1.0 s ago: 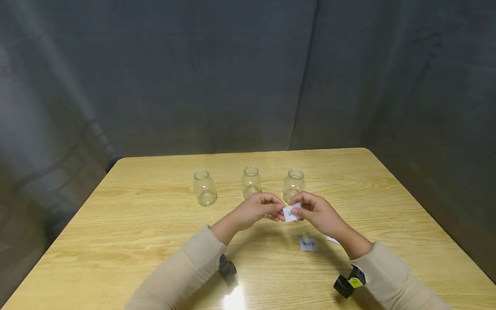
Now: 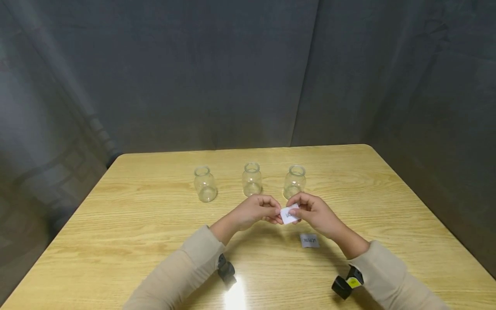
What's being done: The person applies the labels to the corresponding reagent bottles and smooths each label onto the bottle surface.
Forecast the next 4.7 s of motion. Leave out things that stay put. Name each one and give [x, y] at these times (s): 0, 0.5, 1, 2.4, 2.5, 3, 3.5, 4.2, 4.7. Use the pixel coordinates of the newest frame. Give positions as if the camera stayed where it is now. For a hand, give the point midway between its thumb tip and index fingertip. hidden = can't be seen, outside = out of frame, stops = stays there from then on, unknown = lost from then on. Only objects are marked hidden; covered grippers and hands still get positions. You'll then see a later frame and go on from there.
white printed label: [290, 214] [287, 211] [283, 212] [284, 222] [284, 222] [285, 220] [288, 218] [287, 215] [287, 212]
blank label backing paper: hidden hidden hidden [274, 220] [274, 220] [272, 220] [267, 224] [262, 239] [262, 239]
left hand: [284, 214] [281, 212] [284, 213] [274, 218] [274, 218] [274, 218] [267, 220] [276, 217] [283, 211]
right hand: [292, 211] [295, 208] [287, 215] [287, 222] [288, 223] [288, 220] [293, 214] [292, 212] [291, 208]

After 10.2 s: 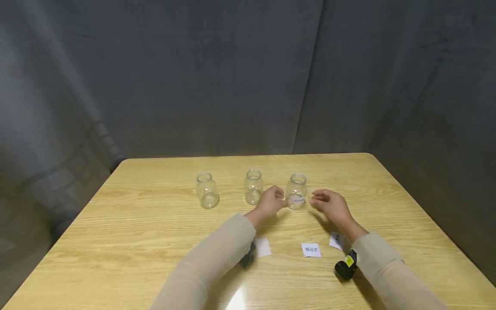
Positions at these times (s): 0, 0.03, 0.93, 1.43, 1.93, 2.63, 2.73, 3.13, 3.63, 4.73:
white printed label: [336, 240] [336, 240] [336, 240] [336, 240] [337, 241] [334, 242] [331, 239] [326, 230] [323, 222] [309, 212]
left hand: [292, 200] [292, 201] [306, 218] [316, 224] [322, 231] [324, 237] [323, 236] [323, 232] [322, 225] [309, 211]
right hand: [316, 198] [316, 198] [329, 214] [337, 227] [341, 239] [340, 238] [338, 235] [336, 230] [332, 220] [316, 209]

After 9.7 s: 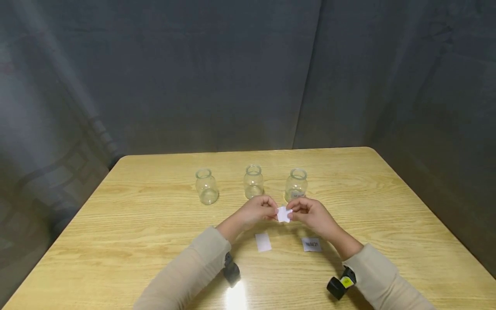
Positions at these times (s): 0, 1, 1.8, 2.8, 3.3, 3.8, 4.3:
white printed label: [288, 215] [282, 216] [275, 215] [264, 210] [261, 204] [258, 199] [256, 194]
blank label backing paper: [281, 214] [272, 216] [263, 219] [260, 227] stops
left hand: [280, 213] [272, 216] [264, 218] [259, 209] [256, 204] [254, 199] [253, 196]
right hand: [290, 215] [287, 215] [280, 211] [267, 205] [267, 202] [266, 198] [265, 193]

